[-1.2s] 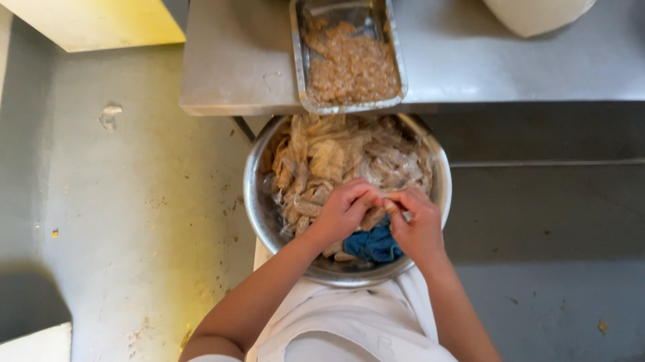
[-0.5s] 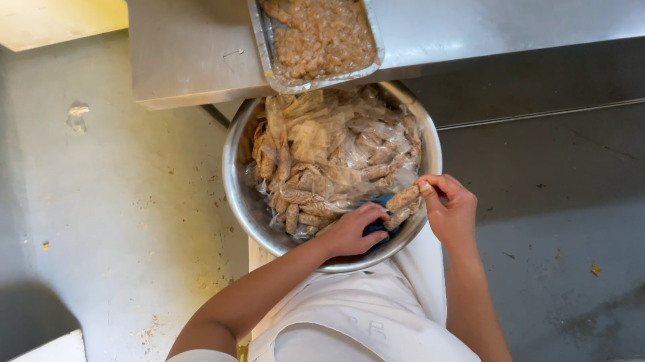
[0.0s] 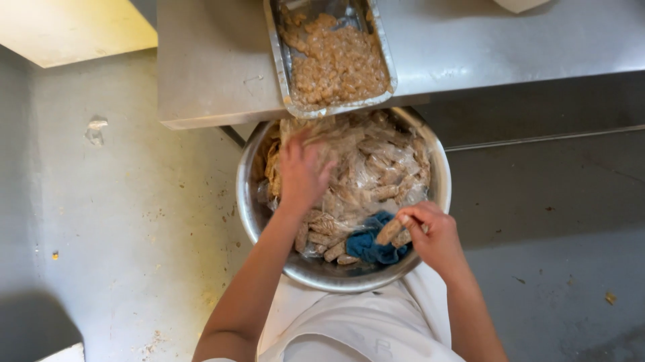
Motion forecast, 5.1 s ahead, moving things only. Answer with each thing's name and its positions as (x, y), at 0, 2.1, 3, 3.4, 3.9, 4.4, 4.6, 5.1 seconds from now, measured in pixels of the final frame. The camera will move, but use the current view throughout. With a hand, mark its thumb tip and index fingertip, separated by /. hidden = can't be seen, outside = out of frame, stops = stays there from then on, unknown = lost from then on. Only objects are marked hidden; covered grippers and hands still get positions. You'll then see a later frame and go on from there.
blue cloth: (375, 242) (375, 242) (375, 242) (388, 233) (405, 221) (414, 126) (411, 158) (411, 158)
linked pair of small sausages: (394, 233) hidden (377, 236) (391, 236) (429, 229) (391, 223) (367, 227) (373, 234)
left hand: (338, 163)/(321, 138) (381, 228)/(382, 217) (375, 226)/(375, 222) (389, 200)/(388, 196) (396, 223)/(393, 221) (404, 229)/(395, 213) (365, 197)/(377, 194) (376, 201)/(380, 216)

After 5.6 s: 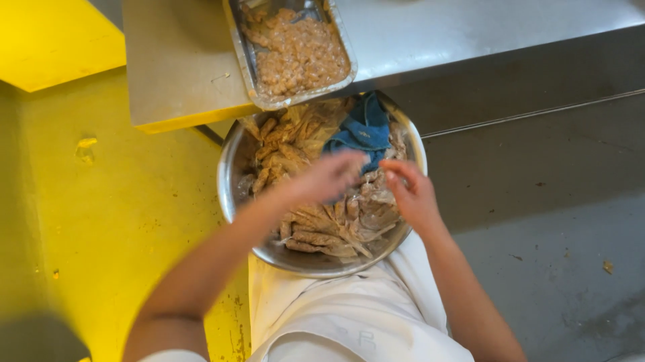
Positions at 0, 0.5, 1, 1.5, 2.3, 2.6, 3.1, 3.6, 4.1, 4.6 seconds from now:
blue cloth: (363, 133) (358, 158) (365, 178) stops
small sausage in clear casing: hidden hidden hidden hidden (335, 215) (344, 216) (375, 210) (406, 205) (327, 172) (332, 204)
left hand: (358, 150)/(338, 103) (327, 145)/(326, 136) (324, 135)/(321, 131) (314, 149)/(321, 153) (310, 138)/(315, 153) (287, 142)/(298, 138) (345, 201)/(340, 194) (264, 120)/(281, 82) (336, 187)/(345, 193) (286, 140)/(288, 131)
right hand: (386, 174)/(380, 165) (363, 204)/(361, 199) (379, 220)/(375, 207) (372, 210)/(365, 198) (337, 185)/(334, 192) (345, 195)/(338, 201) (352, 197)/(351, 201) (406, 184)/(399, 196) (348, 165)/(346, 166) (345, 194)/(342, 192)

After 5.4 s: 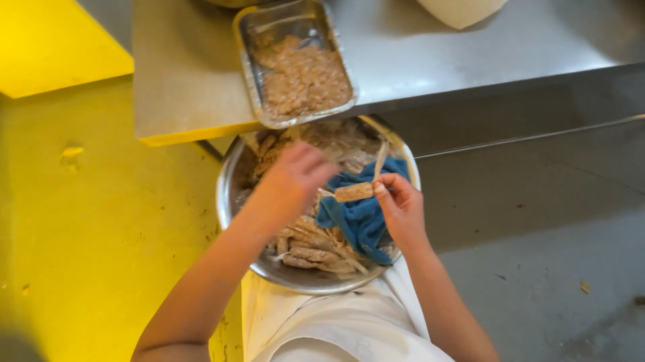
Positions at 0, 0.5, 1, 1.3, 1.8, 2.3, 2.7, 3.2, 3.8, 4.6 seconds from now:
small sausage in clear casing: (354, 192) (352, 221) (350, 222) (356, 233) (352, 233) (348, 237) (349, 236) (345, 236) (342, 241) (354, 233)
left hand: (327, 173)/(333, 169) (211, 88)/(216, 85) (339, 211)/(344, 203) (358, 234)/(359, 227) (347, 234)/(347, 228) (271, 130)/(258, 127) (213, 102)/(213, 98) (253, 162)/(259, 156) (253, 183)/(258, 178) (216, 96)/(222, 88)
right hand: (377, 185)/(373, 184) (369, 211)/(367, 215) (362, 219)/(359, 219) (362, 230)/(358, 226) (355, 232)/(365, 224) (360, 231)/(366, 229) (361, 228)/(367, 227) (357, 232)/(362, 230) (349, 238)/(353, 237) (361, 231)/(367, 230)

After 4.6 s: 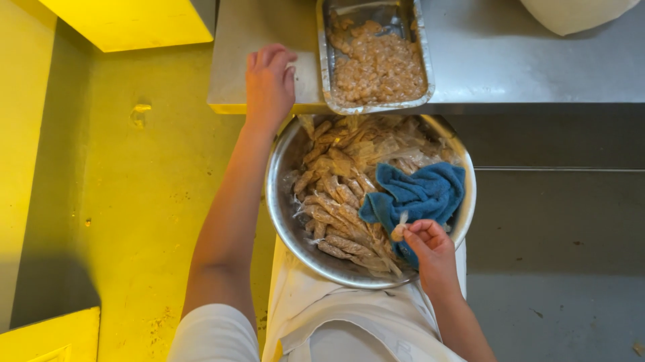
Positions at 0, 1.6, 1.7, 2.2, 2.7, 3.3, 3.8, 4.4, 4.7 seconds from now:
blue cloth: (415, 198) (437, 203) (436, 203) (400, 172) (407, 183) stops
small sausage in clear casing: (398, 232) (417, 223) (405, 226) (407, 230) hidden hidden hidden hidden hidden
small sausage in clear casing: hidden hidden hidden hidden hidden hidden (385, 183) (391, 216) (392, 207)
left hand: (291, 72)/(298, 65) (416, 238)/(420, 196) (406, 219)/(405, 208) (392, 188)/(392, 162) unknown
right hand: (406, 232)/(412, 232) (416, 223)/(409, 224) (402, 226)/(399, 229) (414, 221)/(407, 219) (423, 226)/(422, 208) (399, 234)/(401, 217) (393, 182)/(384, 183) (391, 202)/(382, 212) (388, 200)/(378, 206)

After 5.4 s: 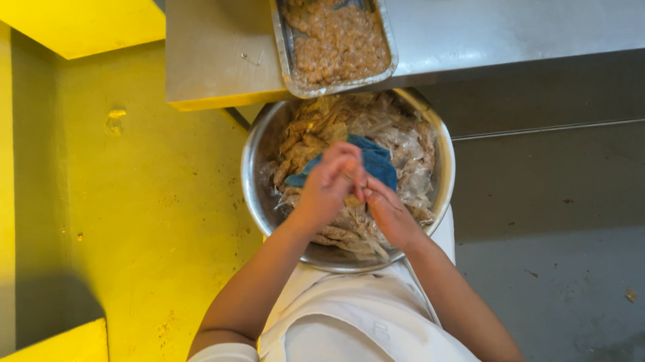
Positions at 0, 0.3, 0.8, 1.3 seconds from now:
small sausage in clear casing: (355, 195) (367, 191) (418, 192) (371, 191)
left hand: (355, 162)/(358, 188) (348, 168)/(356, 157) (353, 145)/(349, 132) (350, 181)/(345, 157)
right hand: (366, 192)/(361, 202) (370, 186)/(361, 192) (418, 189)/(410, 198) (376, 188)/(373, 192)

